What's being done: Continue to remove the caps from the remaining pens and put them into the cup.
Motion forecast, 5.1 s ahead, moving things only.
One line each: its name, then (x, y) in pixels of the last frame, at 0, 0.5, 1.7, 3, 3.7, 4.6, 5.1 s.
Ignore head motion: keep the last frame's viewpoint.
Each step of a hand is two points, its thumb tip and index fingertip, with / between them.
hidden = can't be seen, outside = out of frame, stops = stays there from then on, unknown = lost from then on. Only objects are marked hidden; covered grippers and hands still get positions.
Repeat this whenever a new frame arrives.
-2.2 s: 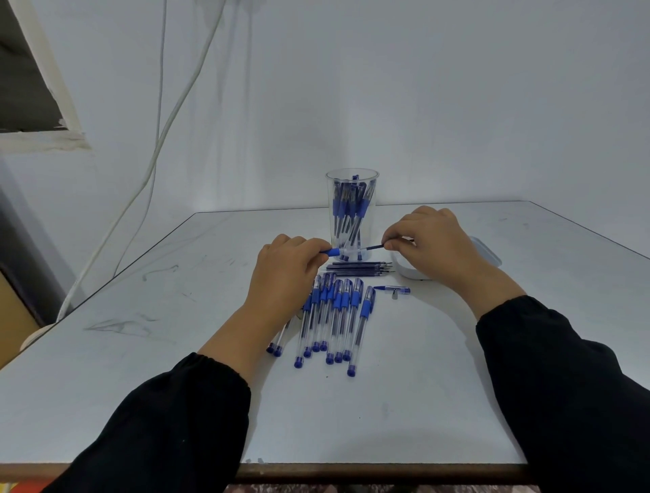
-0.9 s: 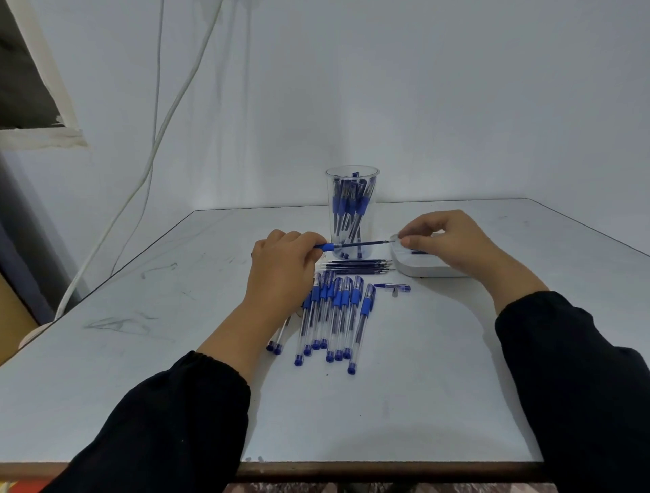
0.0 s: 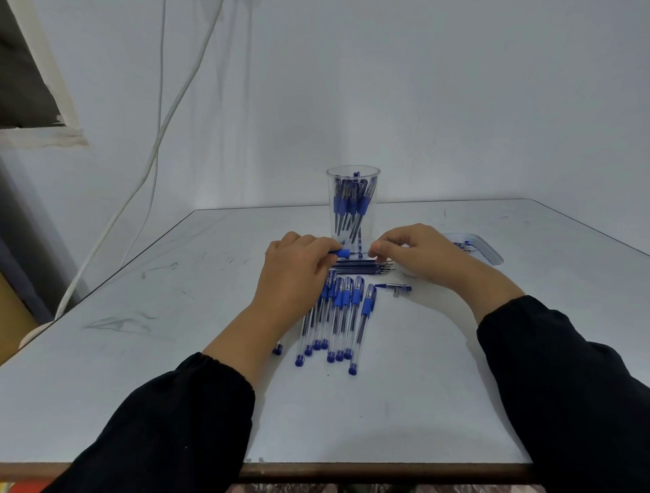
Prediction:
small metal pen tip: (396, 293) (395, 293) (358, 248) stops
clear pen cap with blue clip: (395, 287) (395, 287) (395, 287) (395, 287) (395, 287) (389, 256) (373, 249)
right hand: (371, 244)/(367, 257) (392, 293)/(385, 288) (358, 241)/(357, 252) (356, 237)/(357, 262) (356, 238)/(357, 259) (383, 262)/(389, 259) (369, 255)/(369, 247)

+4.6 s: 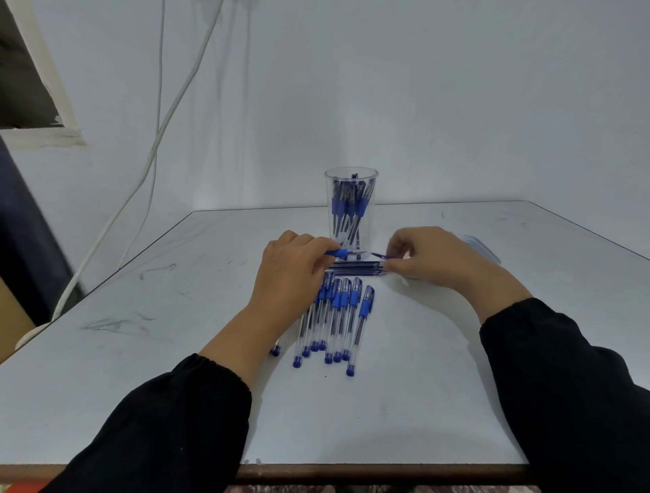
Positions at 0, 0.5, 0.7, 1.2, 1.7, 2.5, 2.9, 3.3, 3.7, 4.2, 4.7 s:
clear pen with blue grip: (333, 253) (333, 253) (333, 253) (337, 257) (337, 257) (336, 249) (349, 235) (401, 137) (358, 175) (349, 205) hidden
clear pen cap with blue clip: (387, 257) (371, 251) (372, 250) (367, 253) (370, 250) (368, 241) (383, 218) (436, 123) (366, 149) hidden hidden
left hand: (326, 253)/(334, 243) (328, 251)/(333, 240) (327, 252)/(334, 239) (336, 252)/(336, 245) (332, 259)/(339, 244) (325, 250)/(334, 242) (320, 248)/(322, 236) (335, 217)/(310, 185) (363, 198)/(331, 182) (356, 196)/(331, 183) (307, 253)/(306, 247)
right hand: (381, 264)/(387, 260) (367, 256)/(367, 249) (367, 255)/(369, 249) (360, 260)/(357, 250) (346, 255)/(345, 255) (369, 241)/(361, 239) (390, 220)/(383, 212) (444, 128)/(440, 115) (373, 147)/(365, 139) (351, 151)/(354, 168) (379, 227)/(375, 232)

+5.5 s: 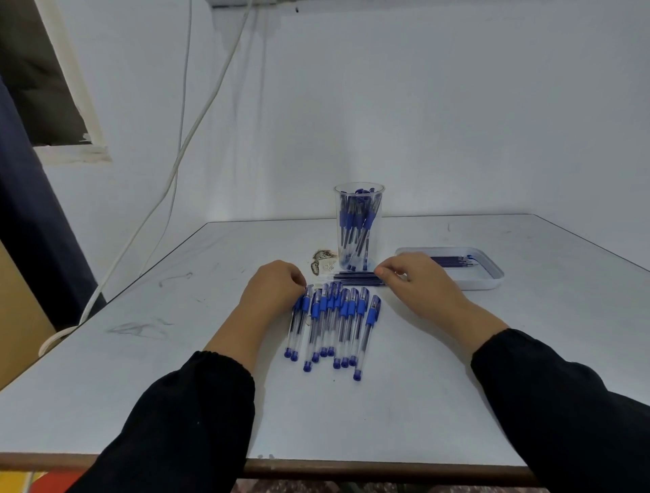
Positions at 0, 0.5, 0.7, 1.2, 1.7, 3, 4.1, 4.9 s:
clear pen with blue grip: (292, 325) (285, 323) (281, 322) (338, 276) (352, 278) (334, 280) (347, 274) (349, 277)
clear pen cap with blue clip: hidden hidden hidden (352, 272) (366, 276) (392, 290) stops
left hand: (295, 285)/(306, 287) (294, 288)/(307, 287) (296, 285)/(302, 282) (337, 278)/(340, 267) (359, 283)/(360, 275) (345, 270)/(352, 260) (351, 267)/(357, 263) (351, 269)/(356, 266)
right hand: (380, 265)/(373, 271) (379, 269)/(372, 275) (379, 269)/(373, 275) (368, 281)/(359, 265) (366, 280)/(359, 278) (396, 283)/(394, 282) (364, 276)/(363, 271) (365, 276)/(365, 273)

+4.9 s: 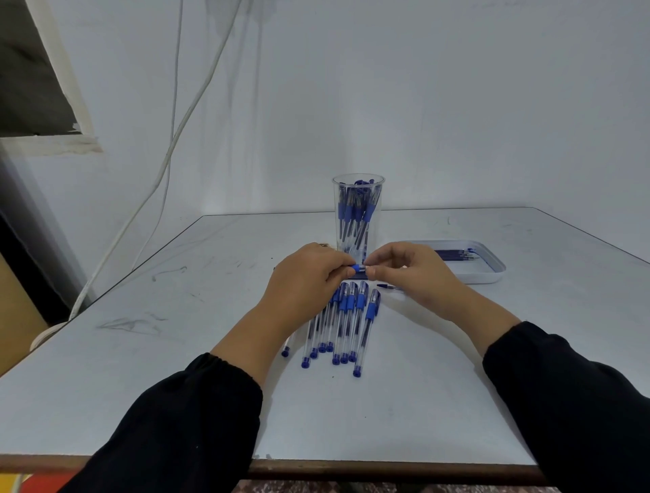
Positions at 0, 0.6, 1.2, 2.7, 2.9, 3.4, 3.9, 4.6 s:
clear pen with blue grip: (351, 268) (352, 266) (343, 262) (335, 259) (320, 255) (313, 248) (320, 250) (341, 261)
small metal pen tip: (367, 267) (367, 265) (379, 261) (390, 294) stops
left hand: (350, 263)/(355, 259) (350, 261)/(355, 256) (342, 253)/(345, 248) (329, 256)/(341, 246) (317, 251)/(329, 244) (309, 243)/(321, 237) (314, 245)/(327, 240) (337, 258)/(350, 249)
right hand: (365, 269)/(365, 266) (367, 258)/(363, 261) (380, 262)/(375, 256) (386, 253)/(380, 253) (399, 249)/(391, 250) (387, 250)/(382, 253) (380, 253)/(374, 252) (421, 242)/(414, 242)

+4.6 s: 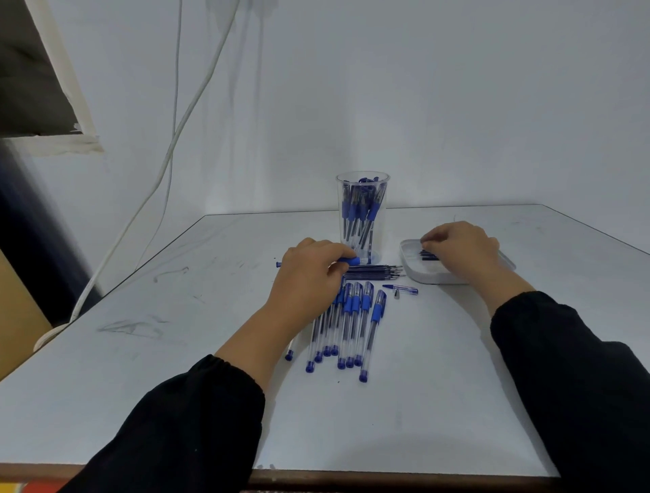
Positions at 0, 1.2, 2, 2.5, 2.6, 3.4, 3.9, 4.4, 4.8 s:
clear pen with blue grip: (345, 261) (347, 259) (338, 247) (338, 249) (339, 249) (337, 248) (340, 250) (337, 248) (347, 253)
blue ink refill: (429, 252) (424, 240) (390, 244) (390, 244) (390, 243) (387, 245) (379, 248) (375, 246) (370, 252)
left hand: (342, 258)/(354, 249) (340, 254)/(352, 244) (328, 245)/(338, 234) (329, 245)/(339, 234) (330, 246)/(341, 235) (328, 246)/(338, 235) (332, 247)/(343, 236) (329, 246)/(341, 236) (338, 249)/(349, 238)
right hand: (428, 241)/(420, 241) (440, 231)/(431, 239) (400, 231)/(392, 237) (399, 231)/(392, 237) (400, 231)/(393, 236) (395, 235)/(389, 241) (384, 232)/(373, 227) (403, 242)/(401, 248) (380, 240)/(383, 266)

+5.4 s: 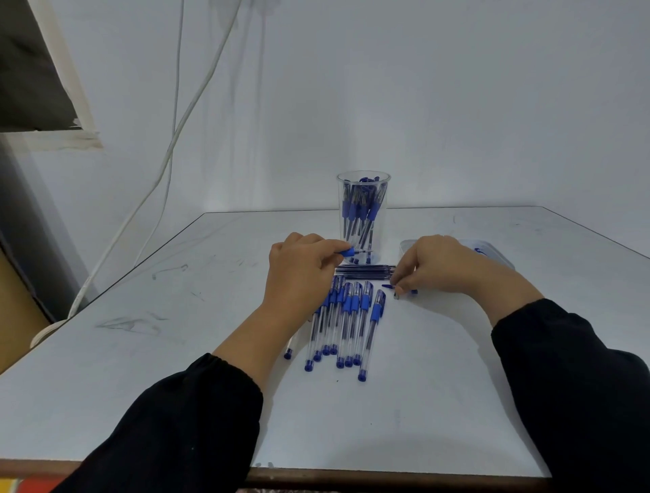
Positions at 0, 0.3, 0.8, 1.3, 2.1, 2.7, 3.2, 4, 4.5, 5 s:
clear pen cap with blue clip: (402, 289) (402, 289) (402, 289) (402, 289) (402, 289) (402, 289) (402, 289) (402, 289) (397, 268) (373, 255)
small metal pen tip: (396, 294) (389, 283) (371, 247) (366, 249) (368, 247) (368, 248) (369, 248) (362, 250) (363, 254) (362, 255)
right hand: (392, 289)/(388, 286) (386, 282)/(383, 280) (373, 250)/(373, 242) (368, 256)/(369, 245) (367, 230)/(361, 254) (361, 259)/(362, 244) (361, 256)/(362, 245) (394, 279)/(394, 276) (398, 271)/(396, 273) (380, 259)/(375, 257)

